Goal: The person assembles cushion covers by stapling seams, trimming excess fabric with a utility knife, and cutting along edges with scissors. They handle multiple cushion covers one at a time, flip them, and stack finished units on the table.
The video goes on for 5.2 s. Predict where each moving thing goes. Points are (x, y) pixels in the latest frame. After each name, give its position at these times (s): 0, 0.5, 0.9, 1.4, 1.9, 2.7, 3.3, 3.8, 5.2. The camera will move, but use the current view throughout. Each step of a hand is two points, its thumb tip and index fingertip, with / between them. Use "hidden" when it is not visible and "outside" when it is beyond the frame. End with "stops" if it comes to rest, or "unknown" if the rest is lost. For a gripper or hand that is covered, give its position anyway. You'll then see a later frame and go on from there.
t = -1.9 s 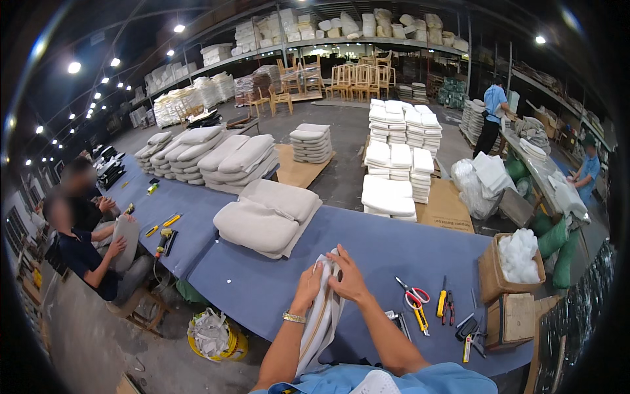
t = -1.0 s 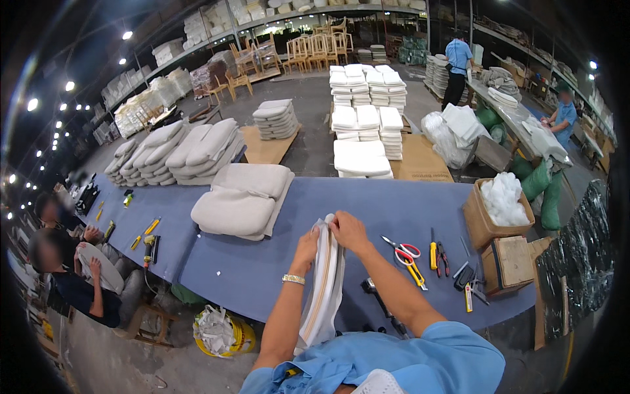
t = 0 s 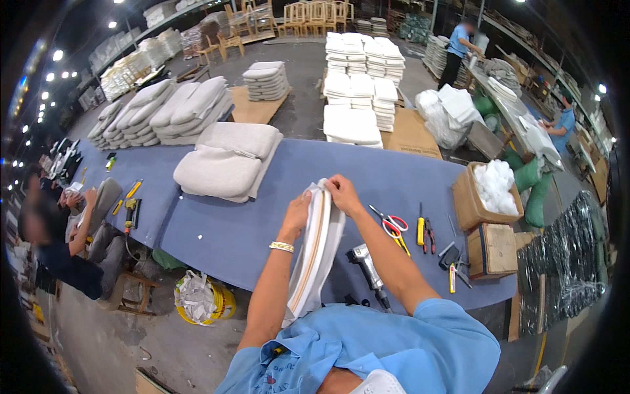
light grey fabric-covered cushion: (315, 251) (316, 245) (320, 243) (329, 233) (319, 234) (303, 235) (317, 230) (322, 217) (317, 216)
red and black pliers: (429, 236) (429, 236) hidden hidden hidden (429, 226) (424, 238) (416, 202) (317, 174)
left hand: (308, 193)/(314, 193) (309, 189)/(314, 189) (303, 184)/(309, 186) (300, 172)/(307, 173) (292, 174)/(300, 180) (287, 173)/(290, 179) (297, 181)/(294, 178) (299, 180)/(300, 178) (313, 182)/(312, 173)
right hand: (325, 184)/(328, 186) (318, 185)/(321, 183) (310, 179)/(319, 181) (307, 167)/(314, 170) (299, 172)/(309, 174) (421, 244)/(428, 240) (417, 258)/(434, 241) (422, 204)/(423, 200) (325, 182)/(328, 186)

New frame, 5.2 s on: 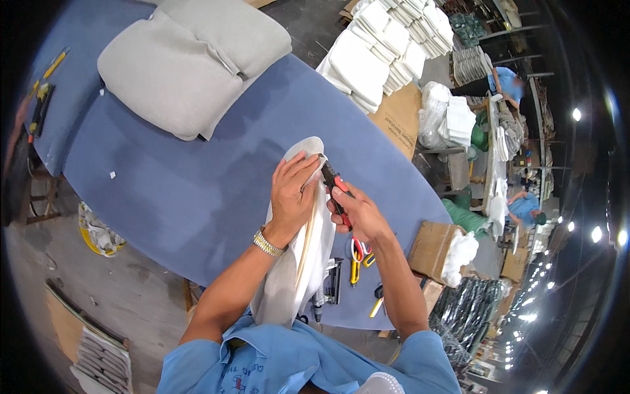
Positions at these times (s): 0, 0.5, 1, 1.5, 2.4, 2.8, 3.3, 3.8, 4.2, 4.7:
red and black pliers: (337, 191) (328, 199) (329, 210) (343, 213) (338, 237) stops
silver pneumatic staple gun: (328, 285) (328, 285) (328, 285) (328, 285) (361, 262) (375, 172) (364, 157) (365, 141) (355, 137) (341, 144)
left hand: (314, 177)/(319, 162) (311, 136)/(317, 145) (327, 153)/(334, 148) (321, 157)/(329, 138) (325, 165)/(330, 139) (321, 167)/(325, 139) (323, 171)/(328, 138) (320, 144)/(329, 143) (321, 135)/(320, 152) (323, 146)/(322, 152)
right hand: (333, 189)/(330, 191) (317, 222)/(317, 197) (321, 232)/(320, 210) (329, 232)/(331, 209) (349, 263)/(355, 247) (362, 194)/(360, 162) (360, 190)/(350, 155) (352, 180)/(341, 154) (349, 180)/(339, 151) (353, 184)/(339, 148)

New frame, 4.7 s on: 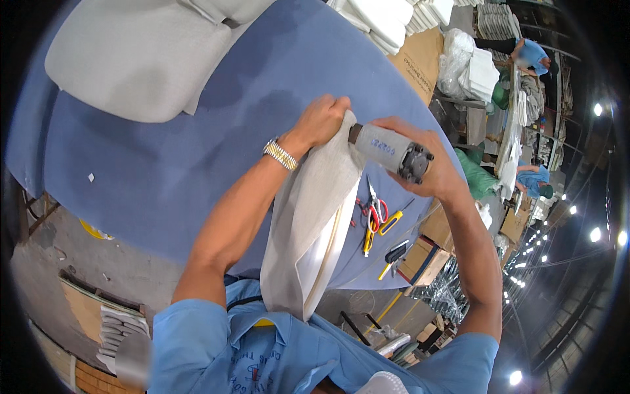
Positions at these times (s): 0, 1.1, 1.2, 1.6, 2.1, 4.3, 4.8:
light grey fabric-covered cushion: (313, 217) (342, 311) (336, 319) (281, 340) (189, 279) (168, 280) (356, 211)
silver pneumatic staple gun: (390, 152) (317, 258) (321, 264) stops
left hand: (345, 109)/(343, 114) (372, 352)/(348, 356) (357, 358)/(343, 362) (261, 368)/outside (184, 359)/(133, 341) (106, 297)/(106, 211) (152, 209)/(156, 199)
right hand: (386, 174)/(373, 128) (311, 242)/(321, 221) (343, 234)/(351, 214) outside/(253, 384) (249, 202)/(232, 192) outside/(199, 347) (491, 328)/(493, 298)

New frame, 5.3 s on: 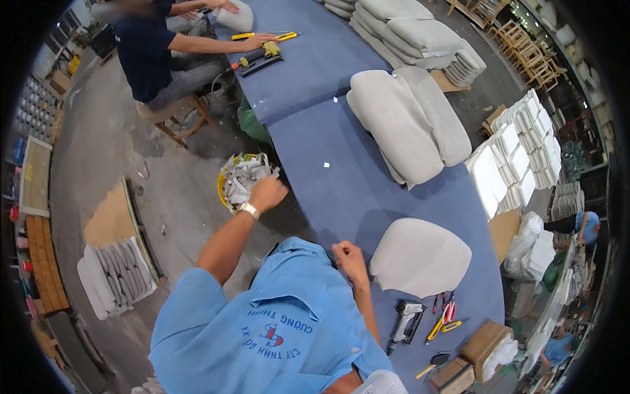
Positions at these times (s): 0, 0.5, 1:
left hand: (283, 188)/(276, 192) (258, 209)/(258, 220) (184, 149)/(201, 143)
right hand: (334, 246)/(335, 252) (398, 216)/(382, 207) (324, 203)/(323, 200)

